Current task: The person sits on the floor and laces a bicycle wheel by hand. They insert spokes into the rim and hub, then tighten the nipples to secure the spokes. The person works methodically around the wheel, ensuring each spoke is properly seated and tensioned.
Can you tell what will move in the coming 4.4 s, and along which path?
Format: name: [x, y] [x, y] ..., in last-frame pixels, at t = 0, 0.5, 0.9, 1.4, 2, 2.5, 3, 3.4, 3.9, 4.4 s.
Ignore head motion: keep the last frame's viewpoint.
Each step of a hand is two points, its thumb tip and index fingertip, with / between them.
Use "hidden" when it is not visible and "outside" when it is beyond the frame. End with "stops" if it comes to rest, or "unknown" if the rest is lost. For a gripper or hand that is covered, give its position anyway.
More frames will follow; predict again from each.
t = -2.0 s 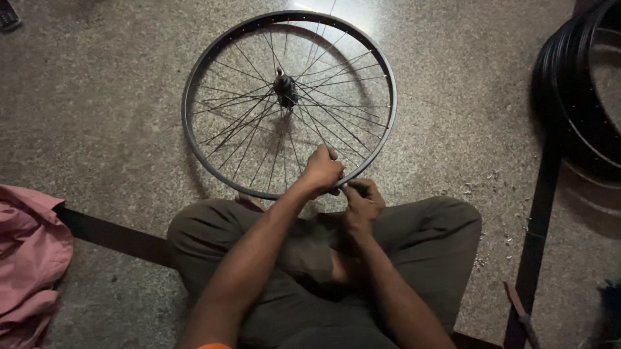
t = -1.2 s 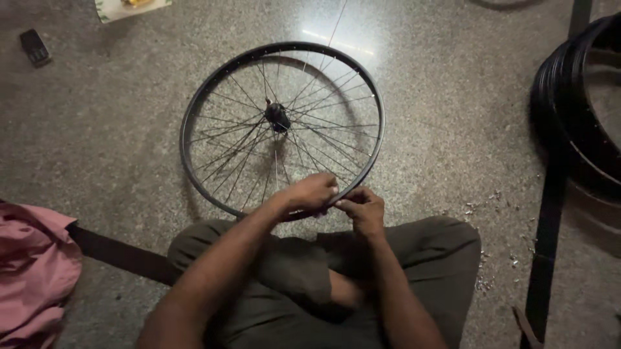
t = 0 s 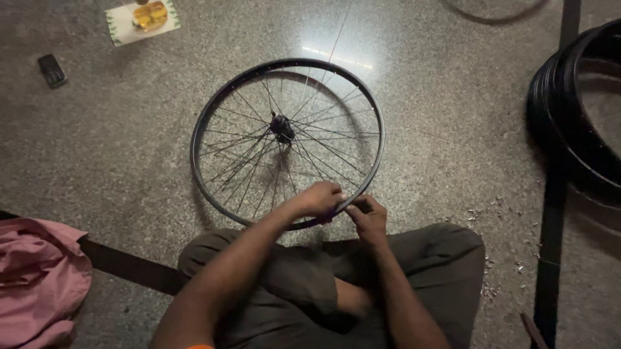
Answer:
left hand: [344, 196]/[337, 203] [340, 198]/[329, 206] [325, 210]/[310, 218] [311, 218]/[306, 222] [306, 207]/[299, 199] [314, 199]/[315, 196] [329, 207]/[326, 202] [336, 188]/[334, 196] stops
right hand: [349, 207]/[351, 205] [359, 203]/[360, 199] [377, 191]/[374, 185] [325, 187]/[325, 187] [359, 152]/[366, 144] [372, 181]/[370, 176] [368, 192]/[366, 187] [352, 207]/[351, 202] [345, 206]/[346, 202] [342, 203]/[347, 199]

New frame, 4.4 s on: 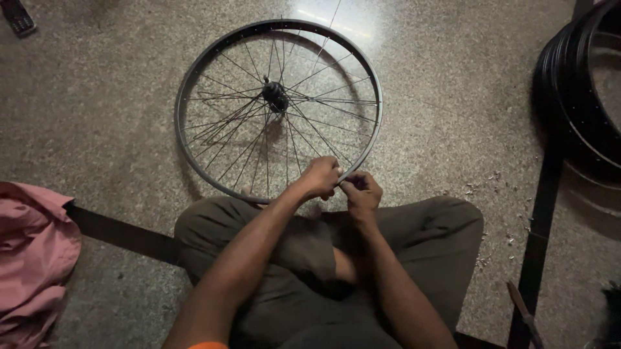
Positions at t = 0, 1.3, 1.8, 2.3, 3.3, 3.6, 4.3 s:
left hand: [341, 168]/[337, 176] [340, 169]/[330, 175] [334, 171]/[327, 173] [329, 175]/[327, 177] [321, 181]/[315, 187] [297, 180]/[291, 178] [283, 109]/[285, 120]
right hand: [344, 182]/[348, 177] [339, 184]/[340, 180] [337, 181]/[338, 178] [335, 185]/[336, 182] [333, 186]/[337, 182] [308, 137]/[325, 118] [320, 142]/[323, 145]

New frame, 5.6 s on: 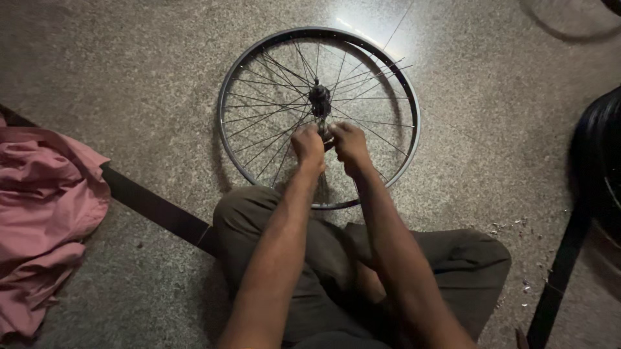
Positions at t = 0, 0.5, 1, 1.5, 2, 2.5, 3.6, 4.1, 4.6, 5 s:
left hand: [314, 125]/[321, 127] [322, 130]/[326, 134] [335, 132]/[324, 136] [327, 143]/[323, 138] [348, 197]/[335, 193] [367, 181]/[359, 177] [375, 177]/[366, 170] [373, 177]/[365, 169] stops
right hand: [331, 126]/[326, 131] [331, 128]/[330, 136] [340, 119]/[329, 129] [325, 163]/[333, 157] [345, 172]/[350, 166] [419, 190]/[413, 182] [378, 199]/[379, 195] [376, 196]/[380, 195] [372, 202]/[375, 200] [376, 203]/[378, 199]

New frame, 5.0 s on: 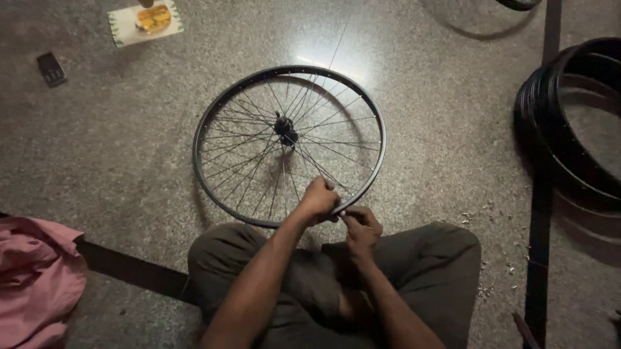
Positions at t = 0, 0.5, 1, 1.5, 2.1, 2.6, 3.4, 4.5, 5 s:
left hand: [338, 194]/[332, 186] [340, 194]/[332, 185] [338, 190]/[331, 182] [339, 191]/[330, 183] [342, 194]/[330, 199] [339, 195]/[337, 199] [345, 186]/[334, 196] [341, 194]/[329, 206] [332, 199]/[327, 205]
right hand: [347, 216]/[348, 212] [343, 214]/[346, 212] [345, 212]/[345, 210] [344, 208]/[350, 206] [339, 211]/[344, 206] [344, 206]/[349, 203] [342, 204]/[344, 199] [337, 210]/[339, 206] [373, 197]/[370, 191]

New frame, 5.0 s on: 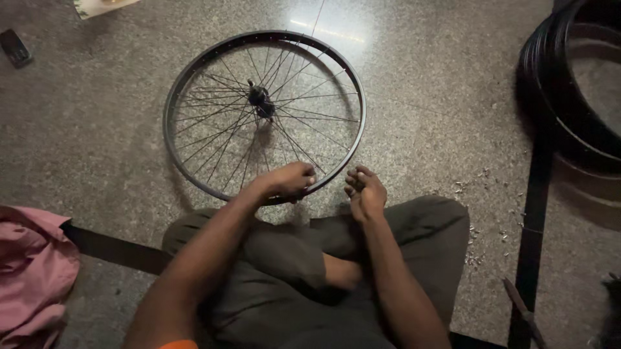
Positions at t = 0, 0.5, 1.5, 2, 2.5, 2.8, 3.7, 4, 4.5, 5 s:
black spoked bicycle wheel: [264, 114] [270, 120] [276, 123] [276, 115] [270, 110] [269, 111] [268, 112] stops
left hand: [316, 179]/[311, 185] [322, 181]/[308, 194] [305, 180]/[309, 178] [335, 170]/[329, 176] [335, 160]/[332, 168] [336, 162]/[335, 169] [335, 162]/[332, 172] [334, 167]/[334, 175] [329, 175]/[322, 175] [327, 170]/[317, 178]
right hand: [362, 175]/[359, 169] [355, 170]/[354, 168] [349, 171]/[350, 171] [360, 169]/[358, 171] [349, 179]/[350, 175] [345, 178]/[349, 176] [341, 178]/[346, 174] [340, 180]/[344, 176] [331, 183]/[336, 179] [333, 183]/[336, 179]

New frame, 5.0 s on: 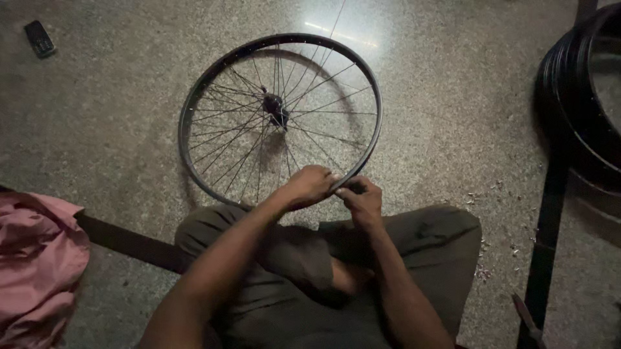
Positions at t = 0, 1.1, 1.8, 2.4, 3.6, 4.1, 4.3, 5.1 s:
left hand: [334, 178]/[323, 186] [329, 179]/[328, 187] [294, 161]/[286, 162] [292, 145]/[285, 141] [322, 180]/[319, 186] [329, 165]/[325, 164] [335, 165]/[331, 166] [335, 165]/[329, 160]
right hand: [340, 191]/[342, 188] [337, 191]/[340, 189] [324, 173]/[328, 172] [283, 103]/[280, 105] [358, 194]/[355, 188] [350, 192]/[350, 190] [348, 194]/[349, 190] [336, 190]/[338, 187]

